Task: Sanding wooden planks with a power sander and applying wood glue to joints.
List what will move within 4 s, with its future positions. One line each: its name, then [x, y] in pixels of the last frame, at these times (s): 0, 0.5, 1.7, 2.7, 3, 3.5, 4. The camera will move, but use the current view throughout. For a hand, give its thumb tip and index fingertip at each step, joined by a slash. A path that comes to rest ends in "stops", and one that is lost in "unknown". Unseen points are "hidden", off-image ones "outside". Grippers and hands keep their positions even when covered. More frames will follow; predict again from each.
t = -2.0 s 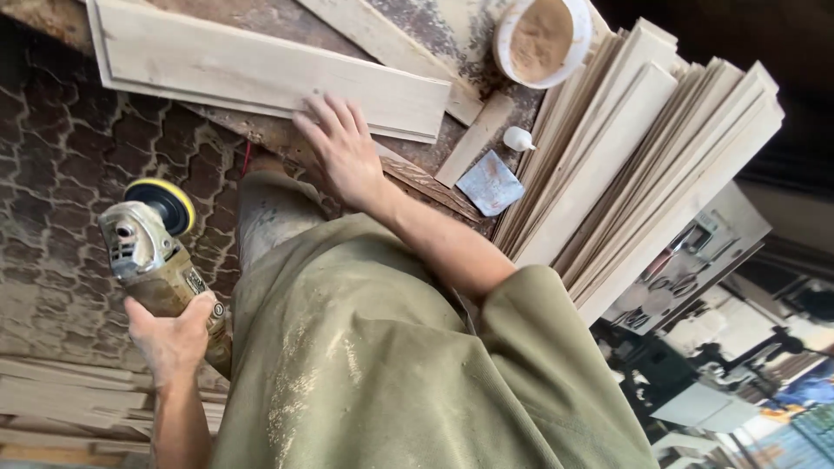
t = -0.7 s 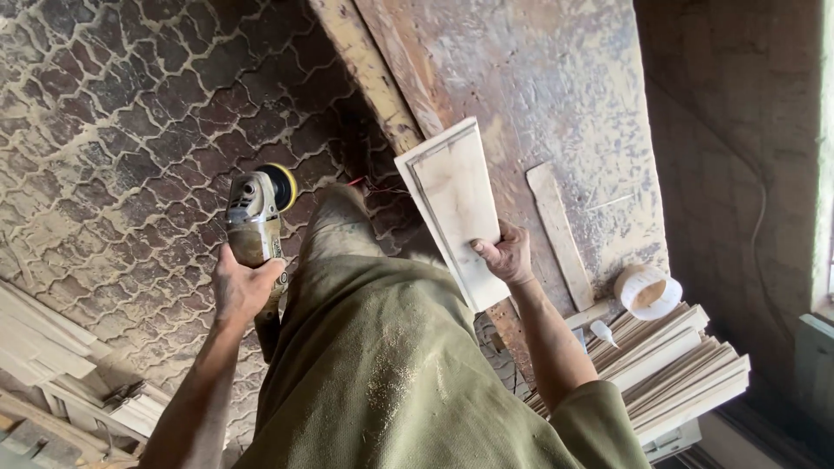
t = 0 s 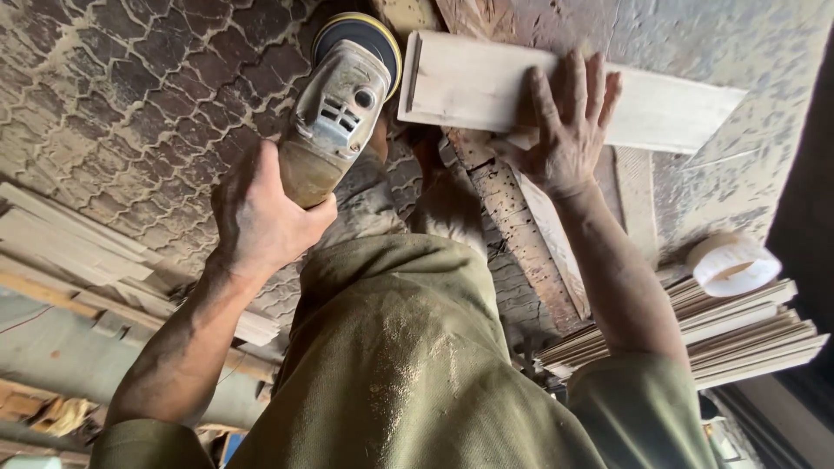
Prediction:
power sander with yellow disc: [328, 130] [360, 131] [363, 127] [363, 125] [362, 123] stops
pale wooden plank: [567, 98] [570, 88] stops
left hand: [324, 185]/[289, 162] [349, 185]/[319, 157] [355, 184]/[326, 159] [352, 181]/[325, 156] [351, 180]/[324, 155] stops
right hand: [481, 135]/[537, 75] [453, 100]/[476, 38] [458, 101]/[478, 30] [462, 99]/[489, 24] stops

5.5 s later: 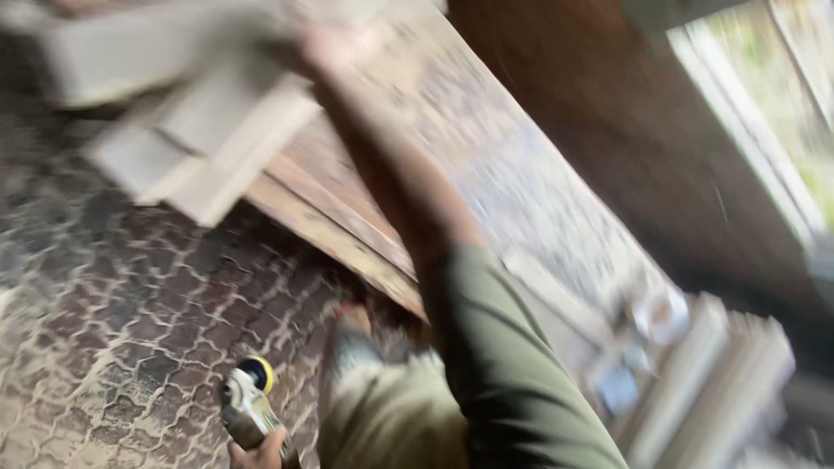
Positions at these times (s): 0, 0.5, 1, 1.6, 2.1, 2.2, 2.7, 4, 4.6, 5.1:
power sander with yellow disc: hidden [241, 396] [301, 407] [322, 412] [309, 422] [302, 428] [337, 392] [524, 380] [533, 402] [452, 337]
pale wooden plank: hidden [701, 442] [701, 442] [701, 454] [520, 327] [508, 342] [489, 308] [478, 319] stops
right hand: [270, 51]/[291, 36] [567, 424]/[575, 414] [620, 468]/[632, 452] outside/[615, 465] [547, 346]/[549, 345] [521, 363]/[526, 356] [501, 344]/[510, 330] [566, 405]/[574, 396] [568, 385]/[570, 381] [556, 378]/[561, 377]

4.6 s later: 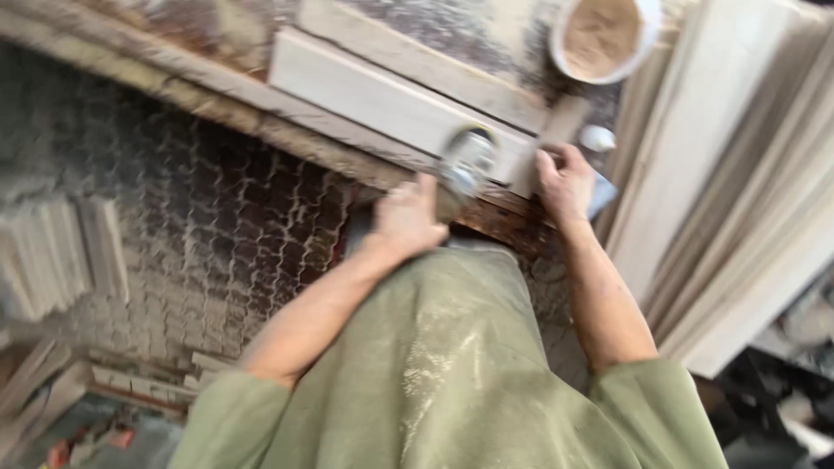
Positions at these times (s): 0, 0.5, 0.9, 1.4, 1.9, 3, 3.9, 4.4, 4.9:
power sander with yellow disc: [459, 180] [259, 106] [451, 202] [274, 125] [111, 161] [131, 262] [172, 165] [148, 193] [145, 190]
pale wooden plank: [401, 108] [401, 108] [401, 108] [401, 108] [404, 97] outside outside outside outside
pale wooden plank: [697, 143] [697, 143] [697, 143] [697, 143] [697, 143] hidden [722, 120] [407, 98] [364, 77]
left hand: [434, 224]/[418, 182] [293, 153]/[241, 123] [423, 239]/[414, 201] [282, 171]/[250, 141] [148, 178]/[124, 163] [148, 269]/[136, 251] [194, 177]/[199, 152] [175, 199]/[186, 193] [183, 210]/[154, 188]
right hand: [538, 153]/[544, 145] [516, 147]/[527, 144] [504, 144]/[516, 145] [514, 143]/[524, 143] [301, 77]/[306, 17] outside [621, 207]/[711, 192] [447, 187]/[469, 130] [390, 138]/[398, 87]

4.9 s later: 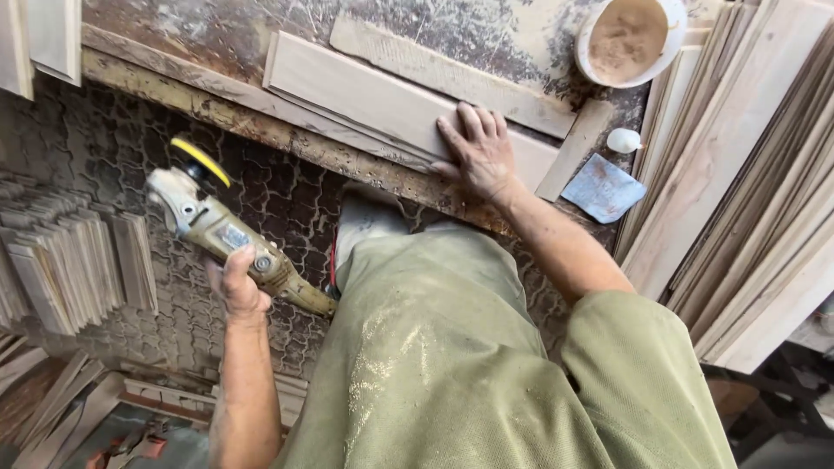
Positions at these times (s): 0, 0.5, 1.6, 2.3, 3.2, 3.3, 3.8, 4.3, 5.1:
power sander with yellow disc: [222, 232] [266, 129] [381, 140] [393, 144] [372, 129] [303, 122] [466, 174] [309, 150] [412, 171]
left hand: [254, 247]/[228, 230] [291, 168]/[258, 138] [387, 181]/[350, 145] [400, 191]/[364, 149] [374, 177]/[342, 139] [322, 166]/[280, 132] [444, 222]/[427, 178] [325, 186]/[279, 154] [398, 218]/[379, 188]
right hand: [431, 167]/[437, 120] [485, 178]/[489, 150] [527, 192]/[542, 182] [532, 185]/[543, 180] [543, 171]/[555, 178] [542, 171]/[554, 177] [571, 151]/[560, 167] [547, 155]/[565, 174] [561, 144]/[577, 165]

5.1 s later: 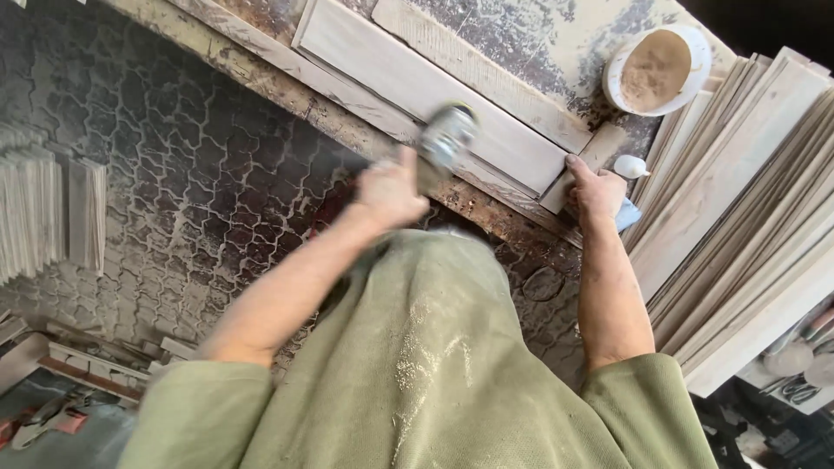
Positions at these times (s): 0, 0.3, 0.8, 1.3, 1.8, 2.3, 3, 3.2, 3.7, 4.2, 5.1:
power sander with yellow disc: [438, 154] [289, 90] [478, 197] [319, 100] [59, 186] [93, 205] [127, 221] [154, 217] [132, 245] [102, 272] [196, 211]
pale wooden plank: [433, 98] [433, 98] [433, 98] [433, 98] [432, 99] [389, 116] [378, 170] [405, 186] [207, 35] outside outside
pale wooden plank: [723, 182] [723, 182] [723, 182] [723, 182] hidden hidden hidden hidden hidden hidden [695, 217]
left hand: [415, 197]/[401, 163] [305, 137]/[272, 102] [448, 234]/[439, 197] [324, 149]/[289, 112] [93, 203]/[74, 170] [96, 221]/[110, 183] [131, 221]/[137, 214] [166, 225]/[163, 206] [145, 251]/[131, 232] [122, 279]/[101, 252] [214, 233]/[222, 191]
right hand: [574, 158]/[583, 180] [572, 161]/[582, 183] [568, 158]/[576, 179] [524, 147]/[543, 151] [350, 64]/[362, 32] [323, 76]/[350, 33] [353, 99]/[380, 90] [421, 154]/[450, 144] outside [197, 8]/[207, 22] [621, 247]/[701, 256]

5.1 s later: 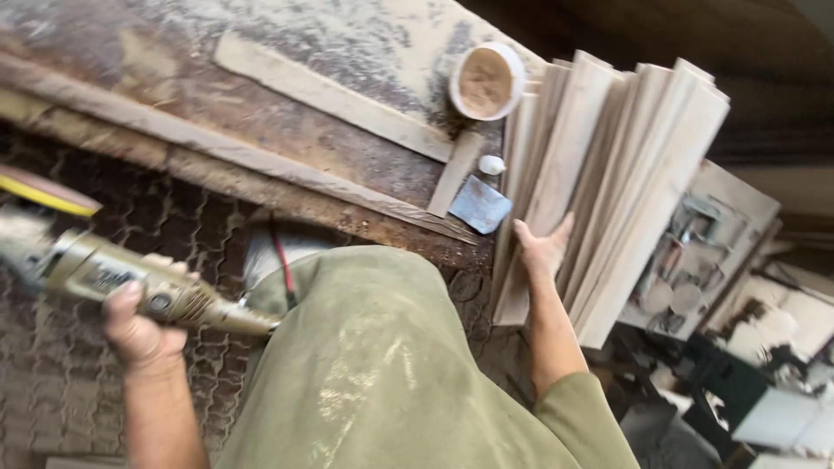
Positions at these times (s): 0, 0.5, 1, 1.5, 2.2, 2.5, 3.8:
power sander with yellow disc: [104, 271] [79, 309] outside outside [227, 163] [364, 209] [144, 150]
pale wooden plank: [554, 182] [404, 187] [212, 132] [206, 124] [323, 153] stops
left hand: [132, 288]/[130, 246] [117, 327]/[100, 288] [41, 350]/outside [65, 250]/[19, 230] [245, 206]/[193, 167] [356, 246]/[333, 217] [179, 188]/[119, 154]
right hand: [514, 223]/[571, 215] [417, 276]/[453, 231] [286, 183]/[285, 138] [333, 188]/[327, 157] [409, 238]/[417, 223] [427, 244]/[446, 227] [443, 243]/[457, 226]

